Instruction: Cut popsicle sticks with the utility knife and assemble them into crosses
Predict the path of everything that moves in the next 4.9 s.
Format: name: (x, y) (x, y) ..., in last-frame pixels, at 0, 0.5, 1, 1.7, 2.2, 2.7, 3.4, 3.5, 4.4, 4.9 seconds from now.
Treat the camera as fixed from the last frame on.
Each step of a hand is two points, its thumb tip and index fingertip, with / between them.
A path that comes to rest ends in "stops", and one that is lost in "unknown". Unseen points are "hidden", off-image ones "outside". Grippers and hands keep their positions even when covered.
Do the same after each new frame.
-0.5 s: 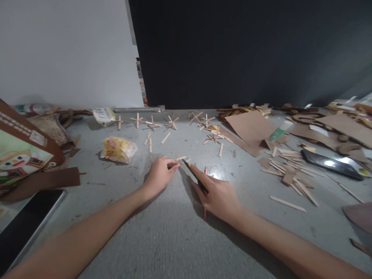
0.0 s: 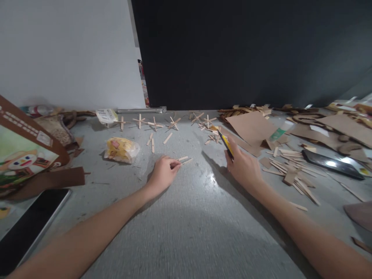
yellow and black utility knife: (226, 145) (198, 178) (197, 179) (197, 179) (196, 180) (196, 180) (193, 178) (196, 181) (196, 180) (194, 177)
red pencil: (220, 173) (230, 157) stops
right hand: (224, 155)/(224, 141) (202, 186)/(191, 164) (201, 187)/(190, 166) (201, 187)/(190, 167) (198, 186)/(190, 168) stops

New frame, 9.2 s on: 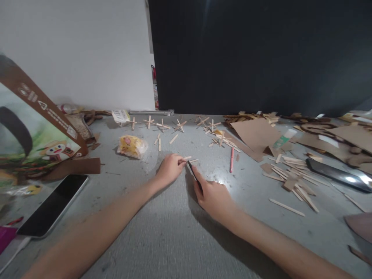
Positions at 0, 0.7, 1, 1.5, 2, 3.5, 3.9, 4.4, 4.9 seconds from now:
yellow and black utility knife: (196, 178) (195, 174) (194, 172) (195, 172) (194, 173) (200, 177) (201, 176) (213, 169) (220, 159)
right hand: (197, 183)/(193, 166) (197, 179)/(192, 163) (197, 178)/(191, 162) (196, 177)/(191, 162) (197, 178)/(191, 163) (201, 183)/(195, 168) (203, 181)/(197, 167) (213, 177)/(210, 161) (219, 164)/(216, 162)

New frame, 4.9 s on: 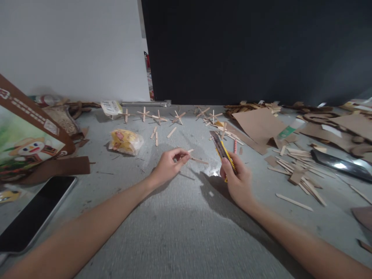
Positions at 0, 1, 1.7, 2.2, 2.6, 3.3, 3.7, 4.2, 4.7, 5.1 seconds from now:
yellow and black utility knife: (224, 154) (217, 151) (213, 175) (210, 177) (210, 177) (206, 177) (204, 175) (205, 177) (205, 179) (204, 180)
wooden popsicle stick: (197, 160) (196, 179) (191, 176) stops
left hand: (190, 156)/(190, 159) (188, 175)/(194, 170) (190, 183)/(197, 169) (191, 184)/(198, 173) (190, 184)/(197, 173) (190, 184)/(197, 173) (191, 187)/(197, 173) (191, 187)/(197, 171) (189, 185)/(196, 173) (191, 182)/(194, 164)
right hand: (223, 159)/(219, 157) (221, 156)/(215, 155) (214, 180)/(211, 180) (208, 179)/(211, 184) (208, 180)/(212, 184) (208, 179)/(209, 179) (207, 178)/(210, 181) (204, 181)/(208, 184) unknown

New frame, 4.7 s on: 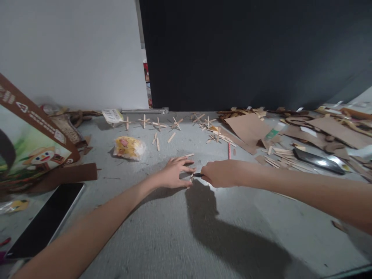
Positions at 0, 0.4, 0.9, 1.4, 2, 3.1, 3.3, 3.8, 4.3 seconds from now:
yellow and black utility knife: (205, 179) (205, 180) (202, 170) (209, 171) (208, 173) (204, 173) (204, 170) (201, 168) (192, 162)
wooden popsicle stick: (191, 178) (193, 176) (190, 155) (193, 162) (195, 167) (194, 166) (194, 165) (193, 164) (185, 157)
left hand: (192, 185)/(197, 174) (193, 182)/(195, 166) (191, 160)/(190, 172) (195, 164)/(192, 177) (198, 169)/(193, 182) (199, 173)/(191, 183) (197, 172)/(191, 185) (198, 169)/(191, 184) (188, 161)/(184, 176)

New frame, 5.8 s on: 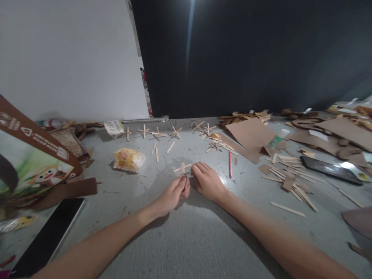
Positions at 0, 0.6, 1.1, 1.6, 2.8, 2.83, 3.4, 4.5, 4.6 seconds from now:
yellow and black utility knife: (191, 175) (194, 174) (196, 172) (193, 175) (198, 172) (198, 172) (195, 175) (201, 196) (201, 197)
left hand: (187, 176)/(183, 190) (184, 178)/(182, 192) (184, 176)/(183, 188) (184, 175)/(183, 189) (188, 178)/(188, 185) (188, 178)/(188, 184) (186, 177)/(182, 162) (184, 175)/(185, 170) (184, 176)/(185, 170)
right hand: (199, 178)/(192, 179) (202, 172)/(197, 174) (195, 173)/(191, 172) (194, 176)/(189, 177) (196, 172)/(190, 171) (197, 173)/(191, 172) (199, 177)/(192, 177) (187, 183)/(194, 192) (187, 184)/(194, 193)

